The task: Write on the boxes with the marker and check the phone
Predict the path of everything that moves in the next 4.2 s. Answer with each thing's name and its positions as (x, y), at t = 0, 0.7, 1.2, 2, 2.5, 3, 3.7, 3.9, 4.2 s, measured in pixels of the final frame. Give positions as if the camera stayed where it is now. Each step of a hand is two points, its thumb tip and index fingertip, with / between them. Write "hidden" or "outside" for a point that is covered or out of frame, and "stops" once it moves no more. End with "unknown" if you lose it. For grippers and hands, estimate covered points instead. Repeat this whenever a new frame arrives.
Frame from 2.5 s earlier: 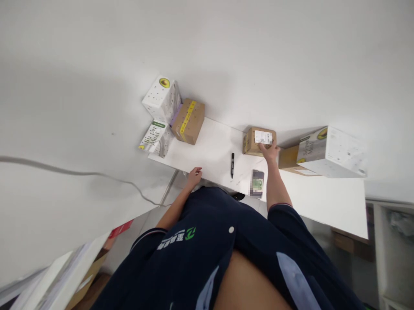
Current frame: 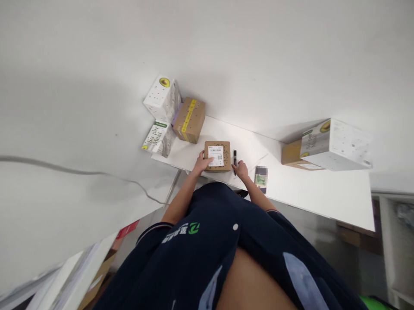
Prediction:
small brown cardboard box with yellow tape: (217, 156) (217, 155) (226, 155) (230, 156) (224, 149) (222, 154) (224, 156) (223, 154) (221, 152)
black marker: (235, 162) (232, 169) (238, 166) (246, 161) (244, 158) (241, 163) (241, 168) (239, 170) (239, 172)
left hand: (213, 158)/(205, 151) (212, 159)/(209, 141) (212, 166)/(215, 155) (221, 159)/(220, 151) (215, 161)/(211, 152) (211, 155)/(207, 159) (216, 164)/(213, 157) (217, 162)/(213, 153) (222, 163)/(220, 152)

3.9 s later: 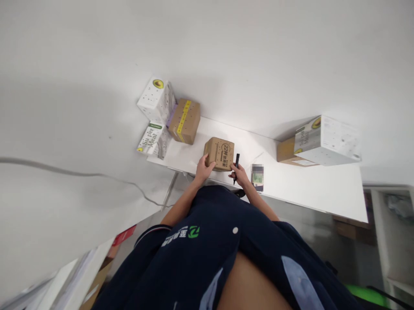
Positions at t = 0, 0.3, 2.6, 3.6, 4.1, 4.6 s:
black marker: hidden (234, 172) (223, 154) (235, 162) stops
right hand: (230, 164)/(231, 165) (229, 166)/(232, 167) (218, 152)/(216, 153) (234, 166)/(237, 166) (250, 181)/(264, 179) (252, 170)/(252, 173)

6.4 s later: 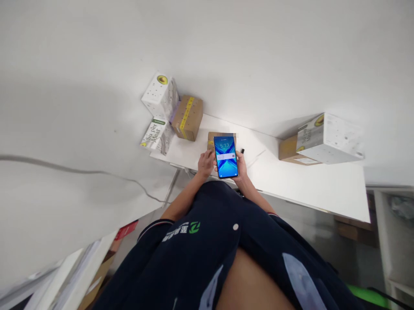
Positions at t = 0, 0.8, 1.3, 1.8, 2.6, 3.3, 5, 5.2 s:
small brown cardboard box with yellow tape: (219, 140) (222, 146) (222, 146) (221, 144) (210, 117) stops
smartphone: (226, 157) (242, 160) (255, 174) stops
white box with avocado print: (329, 138) (329, 138) (329, 138) (329, 138) (329, 138) (328, 140) (224, 151) (221, 150)
left hand: (213, 159)/(216, 155) (213, 158)/(215, 152) (213, 159)/(215, 154) (215, 158)/(216, 153) (219, 132)/(217, 125) (219, 136)/(217, 126) (207, 153)/(211, 155) (205, 153)/(210, 154)
right hand: (233, 150)/(220, 151) (248, 157)/(241, 154) (250, 176)/(259, 171) (233, 159)/(235, 158) (325, 157)/(316, 161) (329, 155)/(317, 151) (235, 151)/(231, 154) (234, 153)/(231, 156)

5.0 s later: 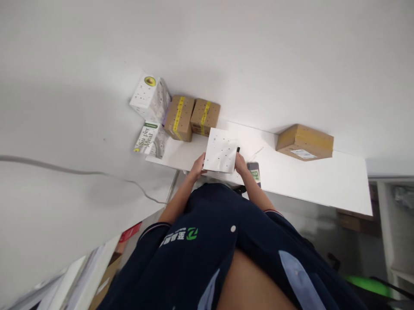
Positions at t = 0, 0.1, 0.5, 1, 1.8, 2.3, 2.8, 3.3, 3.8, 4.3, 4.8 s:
black marker: (238, 151) (238, 151) (238, 151) (238, 151) (238, 151) (238, 151) (238, 151) (238, 151) (235, 159) (253, 157) (231, 162)
left hand: (204, 153)/(208, 155) (202, 153)/(208, 154) (207, 152)/(208, 151) (209, 165)/(208, 155) (213, 151)/(209, 144) (213, 152)/(211, 145) (212, 158)/(209, 146) (207, 167)/(206, 156) (221, 170)/(218, 162) (224, 171)/(222, 162) (224, 168)/(222, 160)
right hand: (232, 150)/(229, 153) (231, 151)/(229, 154) (234, 154)/(230, 156) (232, 165)/(235, 157) (239, 154)/(237, 153) unknown

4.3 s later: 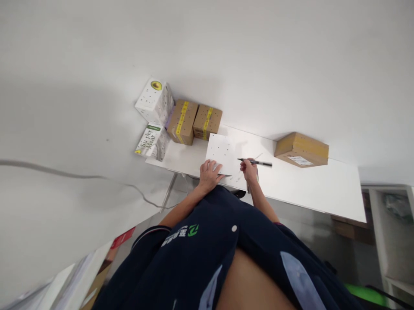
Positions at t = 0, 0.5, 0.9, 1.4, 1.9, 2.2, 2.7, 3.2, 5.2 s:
black marker: (255, 162) (236, 165) (234, 166) (235, 165) (245, 163) (238, 166) hidden hidden hidden
smartphone: (255, 177) (255, 177) (255, 177) (255, 177) (255, 177) (255, 177) (253, 177) (253, 175) (226, 170)
right hand: (243, 161)/(244, 162) (225, 160)/(225, 160) (223, 160)/(223, 161) (224, 159)/(225, 160) (239, 168)/(240, 169) (235, 172)/(236, 172) (245, 182)/(259, 177) (248, 173)/(252, 173) (232, 164)/(219, 166)

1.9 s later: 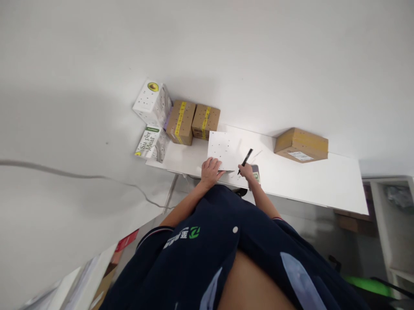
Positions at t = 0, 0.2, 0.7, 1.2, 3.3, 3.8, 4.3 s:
smartphone: (256, 175) (256, 175) (253, 175) (254, 173) (226, 168) (236, 165) hidden
right hand: (240, 166)/(241, 167) (236, 171)/(237, 170) (246, 180)/(260, 175) (249, 171)/(253, 171) (233, 162)/(220, 164) (244, 161)/(231, 161) unknown

